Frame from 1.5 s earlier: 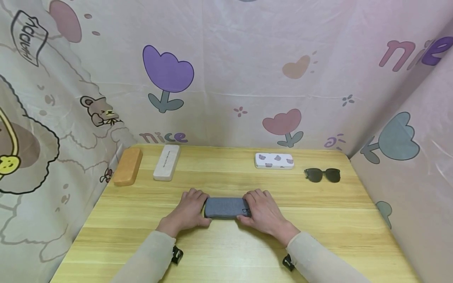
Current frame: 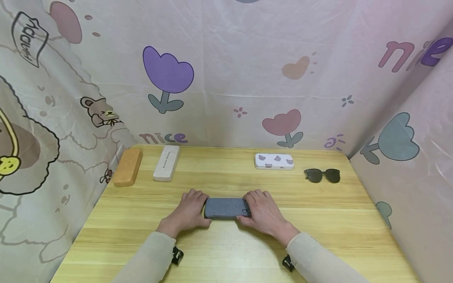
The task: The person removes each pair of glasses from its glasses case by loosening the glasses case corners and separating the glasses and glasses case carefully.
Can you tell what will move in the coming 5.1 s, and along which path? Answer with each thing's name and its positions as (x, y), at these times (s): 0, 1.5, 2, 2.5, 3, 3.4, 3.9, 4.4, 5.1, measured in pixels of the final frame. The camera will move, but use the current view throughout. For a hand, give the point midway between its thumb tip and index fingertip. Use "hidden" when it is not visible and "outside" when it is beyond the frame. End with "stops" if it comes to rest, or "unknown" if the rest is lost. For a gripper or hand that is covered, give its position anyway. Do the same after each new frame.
right hand: (236, 210) (237, 207) (238, 197) (242, 194) (241, 204) (230, 207) stops

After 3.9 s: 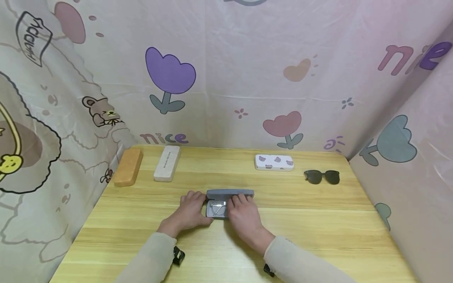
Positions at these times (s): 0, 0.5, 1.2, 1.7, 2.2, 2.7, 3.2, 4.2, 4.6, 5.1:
thin wire-frame clear glasses: (228, 208) (228, 207) (227, 208) (230, 207) (245, 207) (267, 203) (293, 196) (326, 192) stops
right hand: (228, 206) (230, 208) (227, 209) (230, 206) (245, 207) (269, 204) (294, 195) (330, 191) (332, 192) (328, 186)

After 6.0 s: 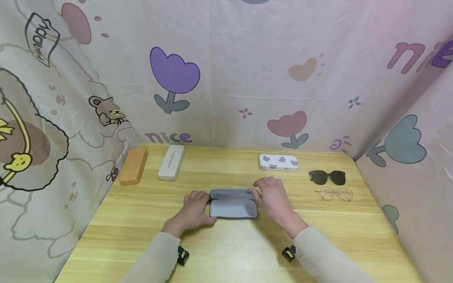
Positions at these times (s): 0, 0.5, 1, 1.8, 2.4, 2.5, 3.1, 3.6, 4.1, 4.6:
right hand: (249, 189) (246, 195) (248, 197) (247, 200) (248, 201) (247, 201) (248, 201) (248, 202) (247, 214) (245, 213)

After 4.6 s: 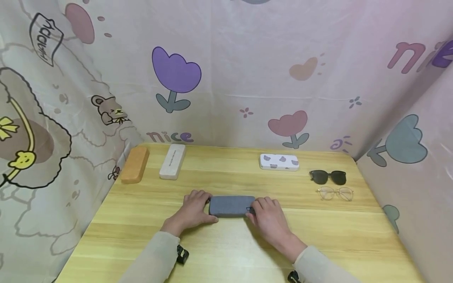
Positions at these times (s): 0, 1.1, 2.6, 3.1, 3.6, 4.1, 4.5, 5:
blue-gray glasses case: (232, 206) (240, 204) (281, 185) stops
off-white glasses case with lettering: (173, 161) (173, 161) (173, 161) (173, 161) (173, 161) (173, 162) (176, 166) (185, 170)
left hand: (211, 211) (216, 209) (206, 204) (186, 184) (171, 172) (172, 174) (176, 178) (184, 185)
right hand: (246, 212) (225, 221) (266, 193) unknown

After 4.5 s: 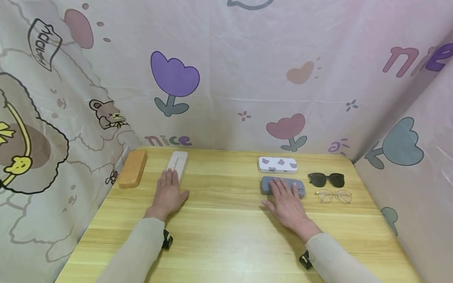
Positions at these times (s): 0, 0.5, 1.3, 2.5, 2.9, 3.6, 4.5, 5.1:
off-white glasses case with lettering: (175, 169) (183, 173) (205, 185) (224, 201) (227, 209) stops
left hand: (174, 182) (182, 188) (200, 203) (208, 214) (207, 219) (201, 212) stops
right hand: (263, 193) (246, 193) unknown

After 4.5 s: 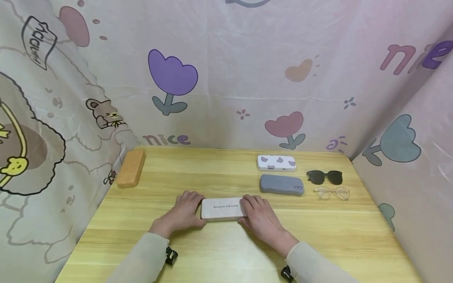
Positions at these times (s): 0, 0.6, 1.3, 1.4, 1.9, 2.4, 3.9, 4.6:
right hand: (236, 213) (232, 212) (231, 211) (231, 211) (231, 211) (231, 212) (233, 204) (235, 196)

